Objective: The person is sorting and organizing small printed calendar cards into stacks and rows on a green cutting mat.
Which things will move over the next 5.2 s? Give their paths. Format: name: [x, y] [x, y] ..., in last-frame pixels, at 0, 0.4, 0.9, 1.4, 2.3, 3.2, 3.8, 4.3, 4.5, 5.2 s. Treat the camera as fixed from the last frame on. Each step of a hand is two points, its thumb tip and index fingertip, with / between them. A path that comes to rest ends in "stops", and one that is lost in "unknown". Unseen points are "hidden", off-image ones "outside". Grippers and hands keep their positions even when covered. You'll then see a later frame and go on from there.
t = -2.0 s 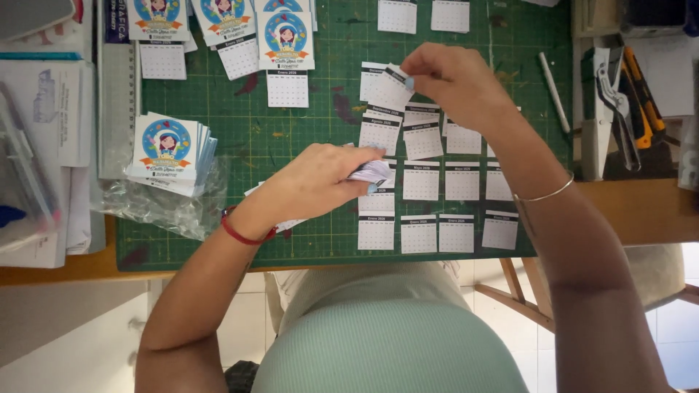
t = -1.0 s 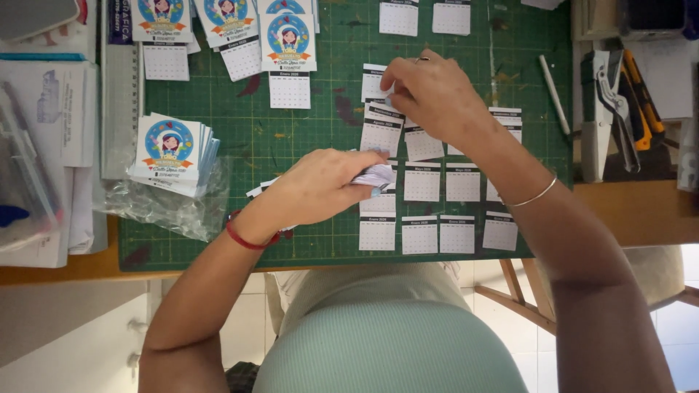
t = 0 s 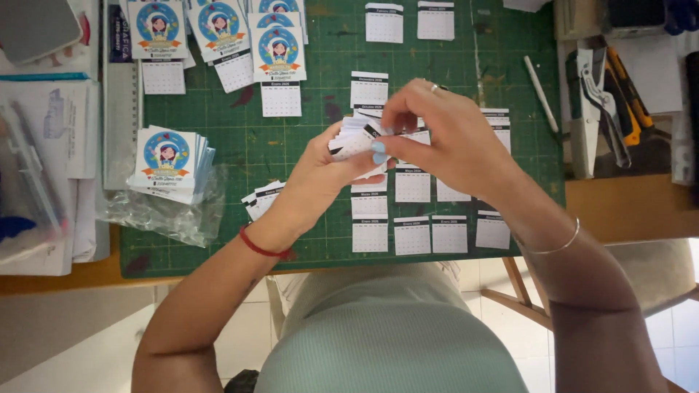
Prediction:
stack of small calendar cards: [354, 140] [366, 117] [402, 166] [414, 178] [414, 178] [321, 177] [329, 195] [330, 202] [328, 203] [323, 206]
small white calendar card: hidden [373, 121] [438, 68] [420, 84] [411, 103] stops
left hand: [384, 153]/[382, 138] [390, 130]/[387, 103] [396, 182]/[415, 164] [392, 184]/[387, 182] [395, 180]/[390, 183] [337, 183]/[347, 160] [340, 188]/[352, 174] [339, 198]/[353, 182] [334, 199]/[348, 181] [331, 203]/[343, 182]
right hand: [383, 140]/[391, 130] [403, 102]/[402, 107] [461, 50]/[443, 50] [434, 65]/[426, 67] [418, 92]/[405, 92] [422, 198]/[415, 155] [416, 196]/[406, 158] [406, 197]/[401, 151] [423, 146]/[420, 137] [407, 132]/[416, 139]

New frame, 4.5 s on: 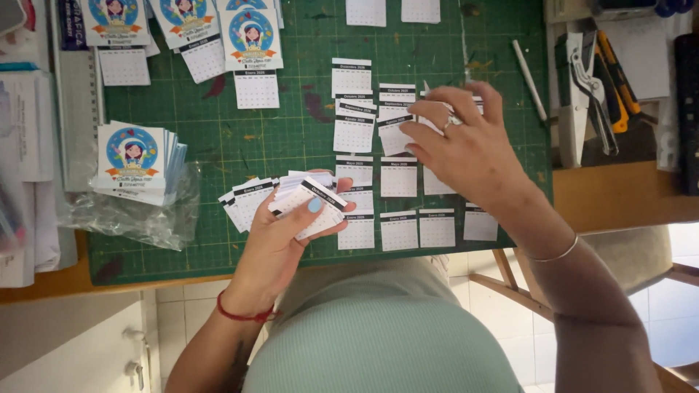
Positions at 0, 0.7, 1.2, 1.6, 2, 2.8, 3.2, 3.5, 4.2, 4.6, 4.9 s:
stack of small calendar cards: [309, 202] [305, 206] [338, 192] [368, 193] [410, 211] [447, 175] [446, 174] [441, 170] [415, 142] [453, 164] [499, 178]
small white calendar card: hidden hidden hidden [377, 200] [473, 102] [443, 76] [436, 87] stops
small white calendar card: hidden hidden hidden hidden hidden hidden hidden hidden [423, 151] [538, 71] [517, 72]
left hand: [315, 198]/[330, 178] [312, 203]/[325, 179] [352, 199]/[356, 175] [390, 204]/[383, 173] [411, 223]/[434, 196] [420, 168]/[413, 177] [415, 169]/[411, 175] [419, 171]/[418, 170] [447, 161]/[436, 124] [454, 182]/[473, 157] [479, 184]/[482, 183]
right hand: [410, 138]/[406, 129] [392, 124]/[401, 131] [393, 173]/[397, 148] [398, 198]/[408, 201] [503, 107]/[499, 116] [464, 65]/[465, 73] [454, 81]/[460, 77] [451, 88]/[463, 70] [448, 144]/[453, 136] [561, 59]/[557, 53] [540, 50]/[518, 50]

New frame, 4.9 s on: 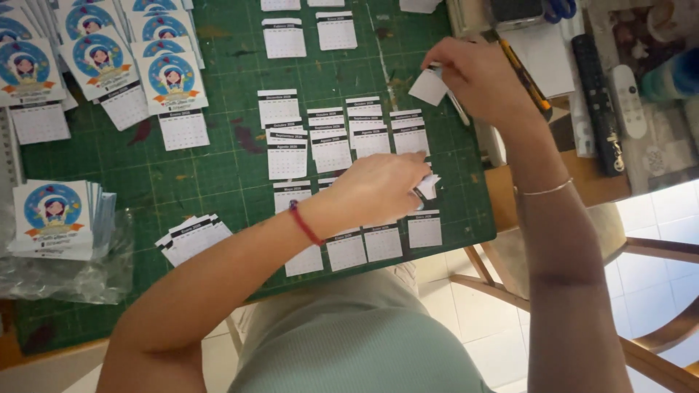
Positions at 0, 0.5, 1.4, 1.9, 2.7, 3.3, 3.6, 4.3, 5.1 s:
stack of small calendar cards: [427, 187] [420, 187] [418, 187] [420, 186] [321, 202] [284, 263] [298, 278] [279, 291] [267, 251]
small white calendar card: [429, 86] [414, 101] [404, 102] [405, 100] [395, 109] stops
small white calendar card: hidden hidden hidden hidden hidden hidden [307, 274] [340, 207] [304, 164]
left hand: [408, 195]/[414, 192] [398, 193]/[402, 188] [400, 195]/[403, 190] [401, 193]/[404, 186] [355, 215]/[345, 180] [297, 286]/[303, 234] [317, 295]/[318, 240] [290, 303]/[306, 270] [259, 266]/[259, 259]
right hand: [447, 65]/[428, 66] [423, 77]/[405, 79] [409, 91]/[392, 89] [434, 103]/[400, 80] [343, 232]/[347, 178] [316, 263]/[320, 248] [326, 264]/[326, 263] [365, 196]/[362, 192] [319, 146]/[313, 147]

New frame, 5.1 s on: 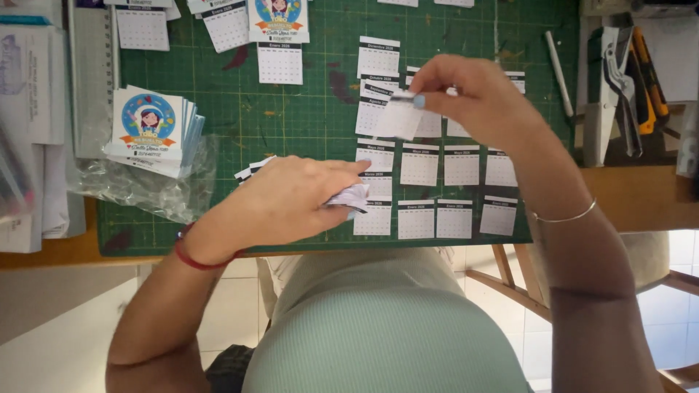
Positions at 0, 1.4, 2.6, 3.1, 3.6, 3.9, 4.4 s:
stack of small calendar cards: [349, 198] [349, 205] [348, 207] [343, 199] [340, 171] [344, 175] [401, 233]
small white calendar card: [401, 116] [407, 125] [375, 142] [370, 143] stops
small white calendar card: hidden hidden hidden hidden [354, 184] [370, 181] [461, 127]
left hand: [341, 210]/[339, 204] [334, 213]/[351, 198] [334, 215]/[354, 199] [337, 217]/[356, 198] [362, 182]/[368, 154] [364, 185]/[371, 154] [404, 250]/[423, 232]
right hand: [421, 99]/[415, 99] [436, 114]/[427, 113] [392, 125]/[377, 124] [385, 129]/[378, 116] [371, 165]/[376, 154] [386, 160]/[387, 163] [493, 113]/[480, 109]

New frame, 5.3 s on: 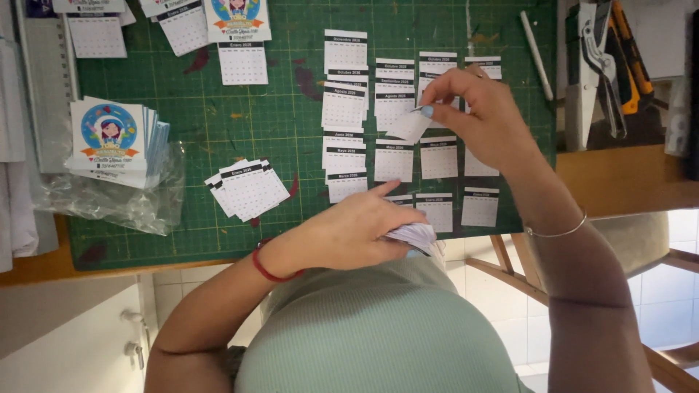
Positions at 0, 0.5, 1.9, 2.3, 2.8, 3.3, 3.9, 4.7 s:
stack of small calendar cards: [413, 237] [412, 240] [412, 240] [388, 185] [385, 180] [417, 200] [461, 224] [456, 222]
small white calendar card: [410, 124] [403, 127] [394, 137] stops
small white calendar card: hidden hidden hidden hidden [408, 189] [441, 210] [475, 119] [458, 116]
left hand: [408, 247]/[409, 243] [408, 251]/[411, 246] [409, 252]/[421, 249] [397, 207]/[421, 183] [407, 204]/[410, 162] [425, 222]/[435, 190] [456, 231]/[473, 225] [449, 230]/[468, 217]
right hand: [432, 106]/[423, 106] [428, 113]/[420, 107] [404, 120]/[398, 111] [451, 132]/[437, 131] [428, 176]/[425, 178] [454, 206]/[459, 205] [496, 101]/[486, 98] [482, 101]/[474, 95]

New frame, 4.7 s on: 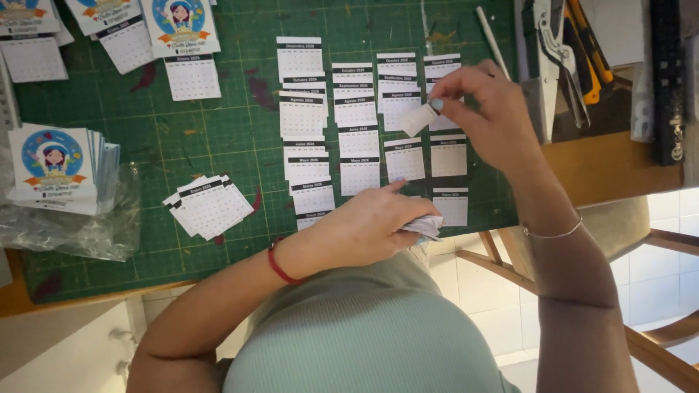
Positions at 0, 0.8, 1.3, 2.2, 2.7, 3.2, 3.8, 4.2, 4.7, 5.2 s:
stack of small calendar cards: [423, 227] [423, 230] [419, 217] [405, 194] [455, 214] [451, 214] [451, 212] [450, 211] [334, 199] [213, 239]
small white calendar card: [418, 119] [404, 136] [400, 141] stops
small white calendar card: hidden hidden hidden [491, 150] [485, 113] [476, 119] [455, 128] [445, 132] [439, 133] [439, 133]
small white calendar card: hidden hidden hidden hidden hidden hidden hidden hidden [352, 209] [258, 228]
left hand: [416, 235]/[435, 221] [417, 237]/[433, 227] [419, 231]/[440, 213] [413, 212]/[433, 188] [449, 224]/[461, 210] [440, 221]/[457, 210] [441, 217]/[458, 209] [443, 217]/[459, 204] [355, 207]/[363, 176] [237, 251]/[228, 205]
right hand: [441, 102]/[433, 97] [415, 121]/[399, 126] [411, 136]/[404, 123] [527, 141]/[519, 144] [513, 100]/[507, 99] [505, 108]/[500, 98] [472, 112]/[457, 114] [455, 121]/[447, 113] [395, 184]/[389, 174] [271, 215]/[265, 212]

